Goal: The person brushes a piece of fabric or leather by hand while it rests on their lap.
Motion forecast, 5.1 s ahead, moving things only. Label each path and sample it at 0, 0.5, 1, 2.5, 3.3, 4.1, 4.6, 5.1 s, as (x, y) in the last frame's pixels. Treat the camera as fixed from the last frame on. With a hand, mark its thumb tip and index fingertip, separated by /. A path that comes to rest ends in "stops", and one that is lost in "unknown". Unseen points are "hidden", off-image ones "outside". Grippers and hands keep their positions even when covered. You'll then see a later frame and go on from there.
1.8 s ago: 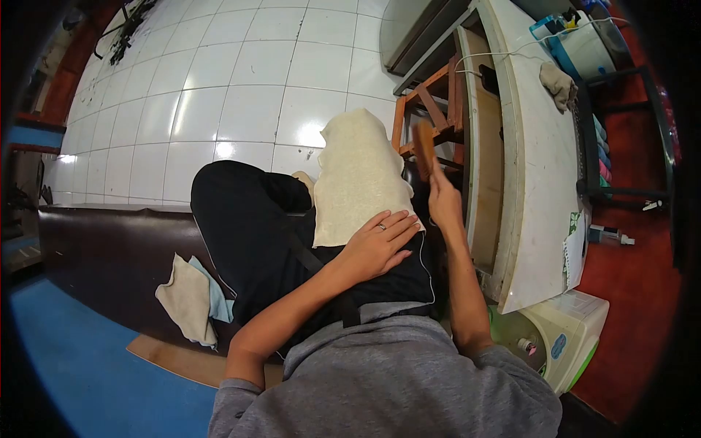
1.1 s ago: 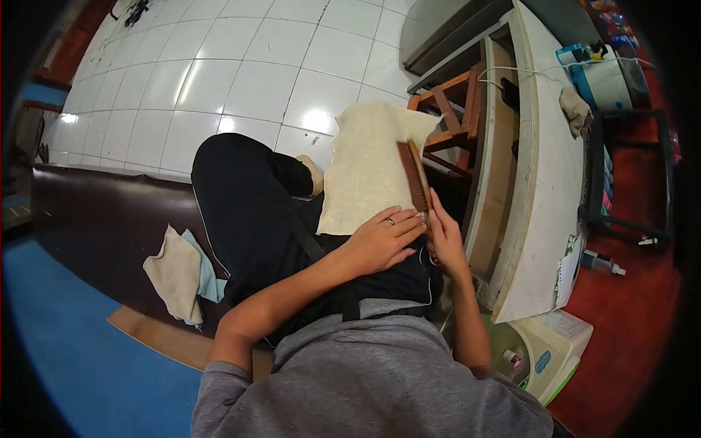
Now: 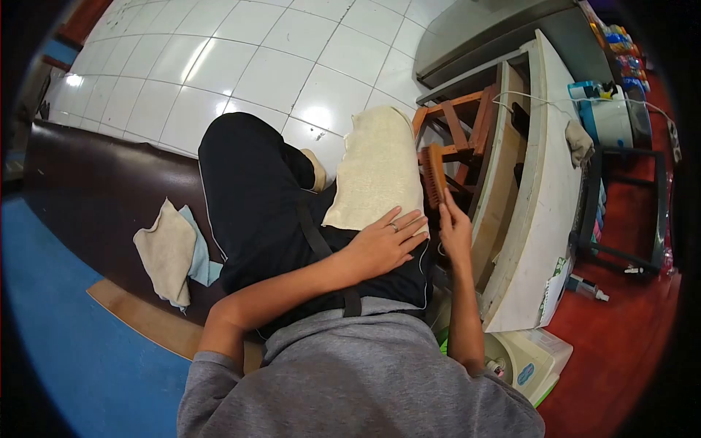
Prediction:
cream fabric cloth: (379, 173) (374, 173) (376, 162) (406, 145) (378, 169) (350, 153) (352, 164) (355, 161)
wooden hand brush: (436, 184) (436, 138) (415, 112) (517, 163) (375, 154) (355, 165) (352, 153) (371, 140)
left hand: (409, 261)/(425, 235) (398, 256)/(411, 221) (396, 252)/(407, 217) (323, 166)/(334, 165) (327, 212)/(335, 201) (325, 219)/(326, 215) stops
right hand: (444, 204)/(448, 186) (448, 170)/(448, 150) (425, 134)/(432, 132) (492, 191)/(484, 189) (401, 169)/(397, 153) (385, 151)/(372, 150) (375, 145)/(364, 144) (396, 135)/(387, 127)

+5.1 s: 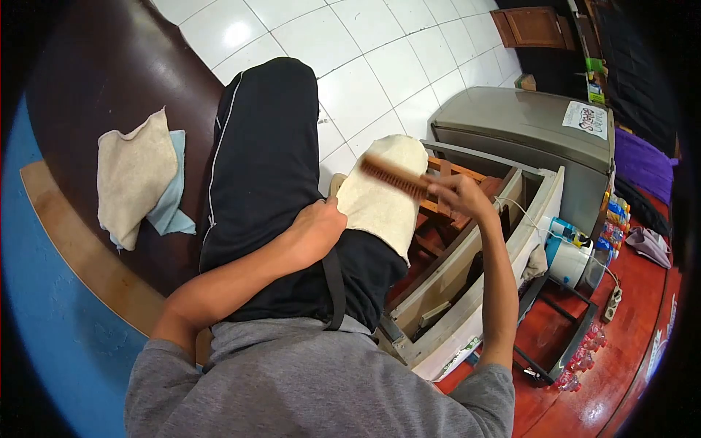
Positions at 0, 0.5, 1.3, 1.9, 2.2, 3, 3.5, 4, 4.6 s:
cream fabric cloth: (386, 194) (385, 193) (386, 184) (385, 192) (390, 192) (390, 193) (398, 189) (412, 197) (420, 210)
wooden hand brush: (402, 178) (418, 170) (394, 202) (445, 181) (407, 233) (404, 237) (420, 205) (427, 184) (455, 200)
left hand: (325, 229)/(328, 227) (328, 227)/(328, 226) (328, 227)/(328, 225) (328, 227)/(329, 223) (353, 255)/(367, 234) (351, 259)/(365, 232) (360, 243)/(363, 232) (398, 253)/(424, 235) (395, 274)/(413, 263)
right hand: (427, 191)/(421, 177) (444, 185)/(438, 168) (439, 208)/(429, 190) (469, 214)/(470, 195) (451, 252)/(443, 231) (451, 254)/(444, 233) (457, 217)/(450, 201) (444, 219)/(439, 203) (448, 223)/(449, 211)

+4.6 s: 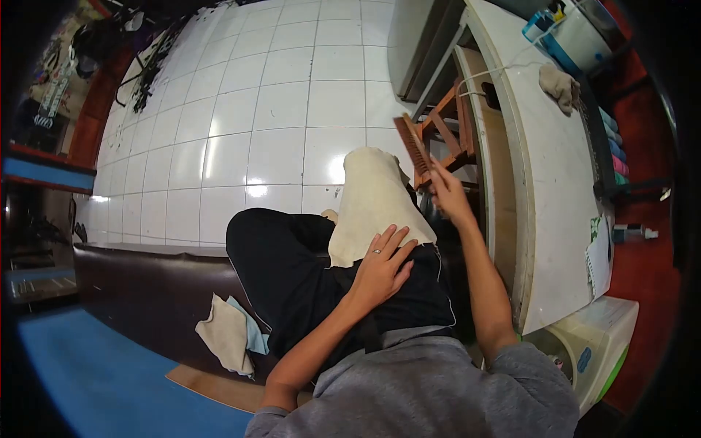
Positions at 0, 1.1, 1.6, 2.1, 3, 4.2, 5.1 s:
cream fabric cloth: (375, 205) (374, 201) (396, 160) (375, 182) (366, 223) (357, 222) (361, 218)
wooden hand brush: (417, 151) (413, 149) (427, 71) (487, 150) (374, 245) (332, 163) (376, 144)
left hand: (411, 265)/(417, 243) (434, 246)/(431, 238) (373, 152)/(385, 149) (351, 232)/(352, 208) (390, 302)/(372, 262) (385, 292)/(378, 258) (389, 296)/(392, 262)
right hand: (432, 173)/(429, 161) (407, 176)/(406, 176) (417, 99)/(418, 106) (471, 188)/(467, 185) (399, 241)/(388, 228) (349, 154)/(341, 146) (397, 146)/(396, 132)

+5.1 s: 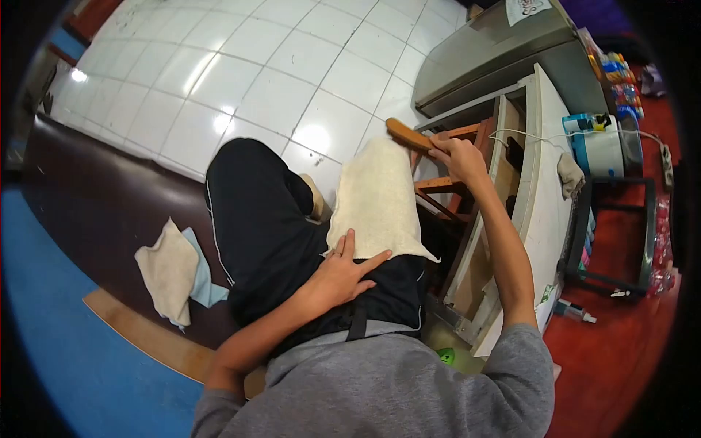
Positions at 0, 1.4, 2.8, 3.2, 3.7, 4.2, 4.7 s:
cream fabric cloth: (377, 200) (397, 201) (425, 132) (445, 145) (389, 206) (378, 204) (368, 190)
wooden hand brush: (415, 139) (426, 183) (516, 121) (543, 196) (434, 206) (374, 171) (356, 220)
left hand: (374, 285)/(393, 254) (400, 276)/(420, 257) (420, 90)/(419, 74) (351, 165)/(360, 166) (383, 267)/(379, 225) (383, 287)/(385, 242) (382, 285)/(383, 236)
right hand: (434, 151)/(437, 139) (430, 197)/(434, 193) (502, 121)/(498, 120) (518, 208)/(513, 203) (446, 243)/(450, 209) (401, 183)/(391, 171) (390, 214)/(373, 211)

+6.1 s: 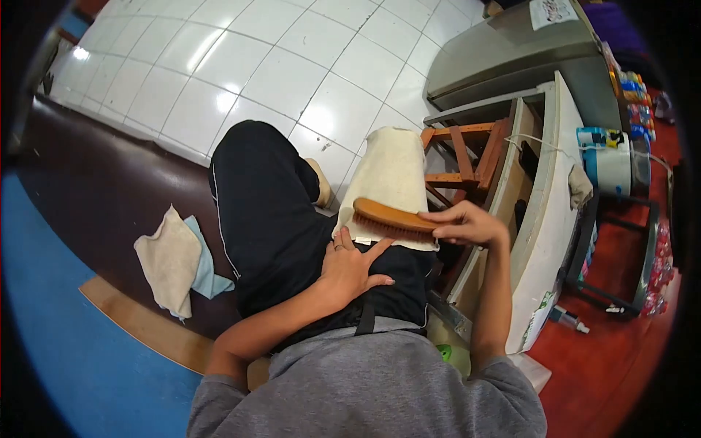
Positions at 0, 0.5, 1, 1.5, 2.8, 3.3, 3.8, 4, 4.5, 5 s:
cream fabric cloth: (390, 184) (403, 195) (411, 201) (416, 203) (542, 232) (519, 138) (418, 196) (407, 217) (400, 210) (402, 208)
wooden hand brush: (400, 221) (427, 172) (430, 200) (436, 216) (619, 170) (615, 140) (489, 239) (471, 246) (436, 202) (440, 205)
left hand: (389, 280)/(395, 234) (393, 286)/(400, 236) (393, 284)/(399, 237) (394, 283)/(402, 237) (568, 199)/(574, 118) (434, 72)/(461, 66) (334, 228)/(362, 224) (332, 259)/(354, 247) (412, 278)/(427, 263) (414, 282)/(426, 275)
right hand: (435, 232)/(420, 216) (437, 196)/(435, 182) (432, 221)/(438, 206) (439, 244)/(444, 226) (579, 188)/(569, 149) (596, 137)/(597, 128) (461, 261)/(470, 249) (463, 274)/(464, 258) (438, 215)/(448, 207) (442, 219)/(446, 212)

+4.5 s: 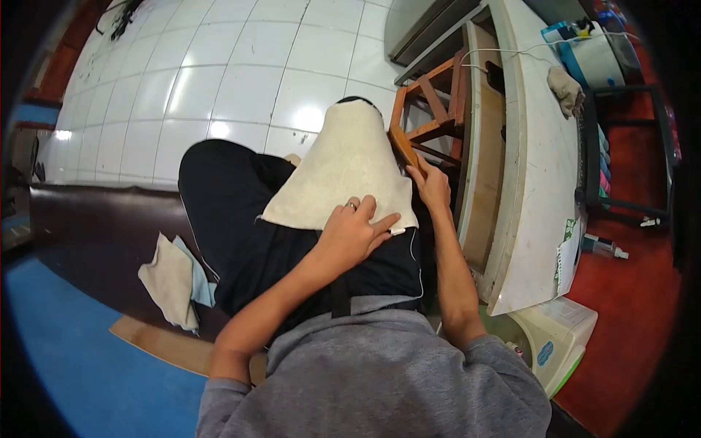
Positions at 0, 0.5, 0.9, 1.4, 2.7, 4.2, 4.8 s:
cream fabric cloth: (348, 170) (350, 168) (352, 168) hidden (343, 171) (333, 174) (325, 163)
wooden hand brush: (406, 153) (413, 155) (398, 146) (413, 151) (390, 145) (384, 120) (331, 168)
left hand: (385, 239)/(397, 219) (389, 243)/(401, 231) (391, 242)/(402, 234) unknown
right hand: (412, 166)/(422, 155) (418, 169)/(424, 161) (400, 152)/(406, 143) (415, 157)/(421, 143) (405, 170)/(411, 154) (403, 141)/(412, 121) (356, 157)/(352, 147)

